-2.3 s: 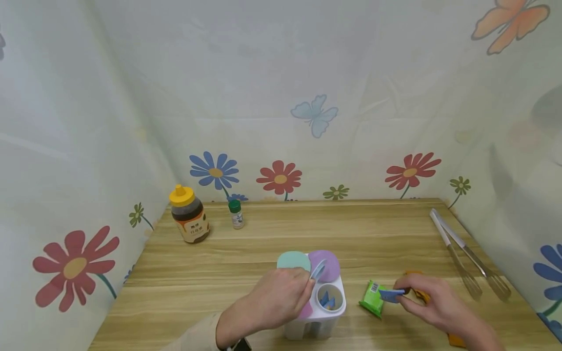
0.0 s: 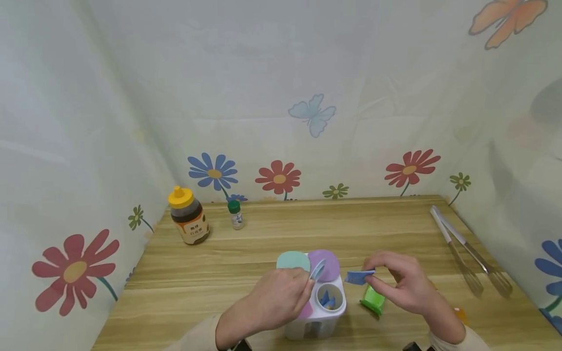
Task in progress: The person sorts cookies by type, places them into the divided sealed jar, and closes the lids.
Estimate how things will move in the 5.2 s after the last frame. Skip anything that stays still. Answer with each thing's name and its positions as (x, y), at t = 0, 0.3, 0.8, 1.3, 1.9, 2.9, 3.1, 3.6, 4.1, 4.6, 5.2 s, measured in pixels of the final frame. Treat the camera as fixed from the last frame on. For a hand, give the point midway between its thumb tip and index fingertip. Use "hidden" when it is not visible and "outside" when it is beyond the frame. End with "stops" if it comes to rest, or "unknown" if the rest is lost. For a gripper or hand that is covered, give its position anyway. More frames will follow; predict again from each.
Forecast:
blue cookie packet: (359, 277) (356, 277) (343, 284) (331, 293) (329, 301) hidden hidden hidden hidden hidden hidden
left hand: (302, 286) (301, 287) (301, 286) (301, 286) (302, 286) (322, 283) (326, 292) (331, 303) (330, 304) (330, 305) (324, 296)
right hand: (359, 273) (354, 273) (340, 279) (328, 288) (328, 294) (328, 280) stops

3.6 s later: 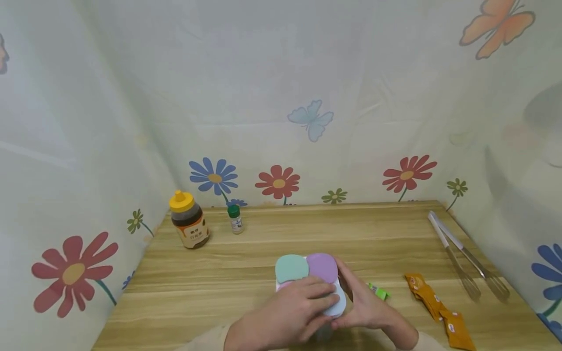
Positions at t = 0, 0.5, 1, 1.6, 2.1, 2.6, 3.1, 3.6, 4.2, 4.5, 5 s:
left hand: (330, 305) (328, 306) (328, 307) (322, 297) (289, 276) (276, 279) (276, 281) (280, 282) (285, 284) stops
right hand: (323, 284) (323, 284) (323, 283) (323, 283) (323, 283) (323, 283) (323, 282) (324, 282) (326, 278) (326, 275) (326, 272)

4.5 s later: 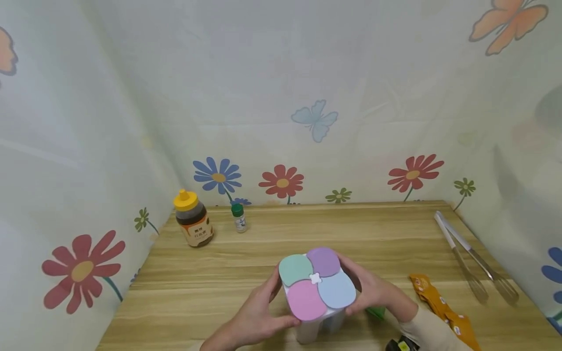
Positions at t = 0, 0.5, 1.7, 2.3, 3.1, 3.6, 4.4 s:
left hand: (290, 283) (291, 282) (287, 283) (285, 271) (294, 268) stops

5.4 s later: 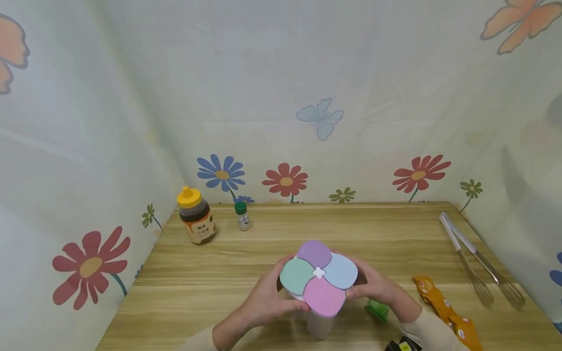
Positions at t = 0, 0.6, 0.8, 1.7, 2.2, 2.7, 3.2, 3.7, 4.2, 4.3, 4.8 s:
left hand: (297, 274) (298, 276) (297, 277) (301, 280) (299, 279) (298, 281) (298, 282) (293, 284) (309, 290) (313, 292) (326, 299)
right hand: (329, 268) (330, 264) (329, 264) (326, 262) (325, 260) (325, 258) (325, 258) (336, 256) (361, 248) (366, 248) (386, 254)

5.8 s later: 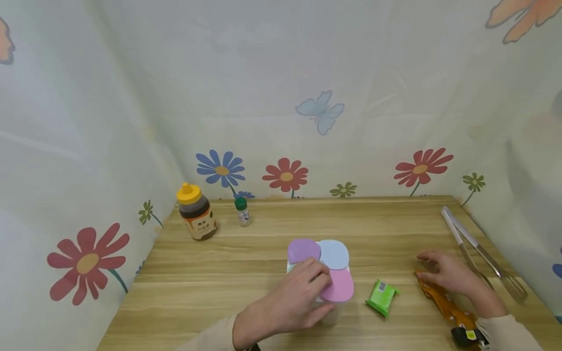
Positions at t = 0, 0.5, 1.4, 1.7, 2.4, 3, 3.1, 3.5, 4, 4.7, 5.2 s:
orange cookie packet: (425, 281) (424, 279) (426, 281) (426, 280) (415, 269) (400, 268) (398, 267) (392, 268) (382, 267) (362, 264) (349, 268)
left hand: (326, 294) (328, 292) (328, 293) (327, 293) (329, 292) (327, 285) (326, 283) (321, 280) (317, 274) (313, 269) (310, 270)
right hand: (407, 265) (410, 269) (411, 275) (412, 272) (404, 259) (394, 257) (393, 257) (388, 260) (380, 258) (365, 256) (352, 259)

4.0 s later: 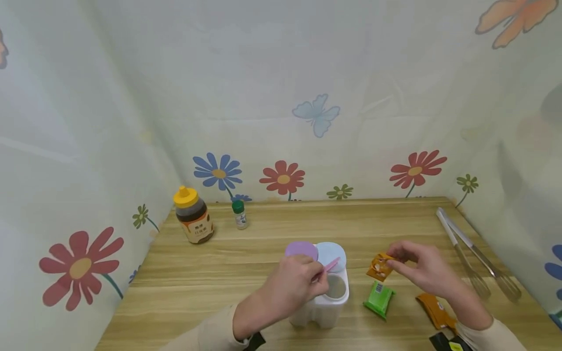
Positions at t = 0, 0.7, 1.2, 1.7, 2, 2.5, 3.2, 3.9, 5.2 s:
orange cookie packet: (380, 267) (362, 264) (349, 268) (342, 271) (334, 279) (330, 286) hidden hidden hidden
right hand: (378, 258) (363, 257) (350, 260) (340, 261) (331, 270) (328, 285) (330, 291) (345, 274) (388, 266)

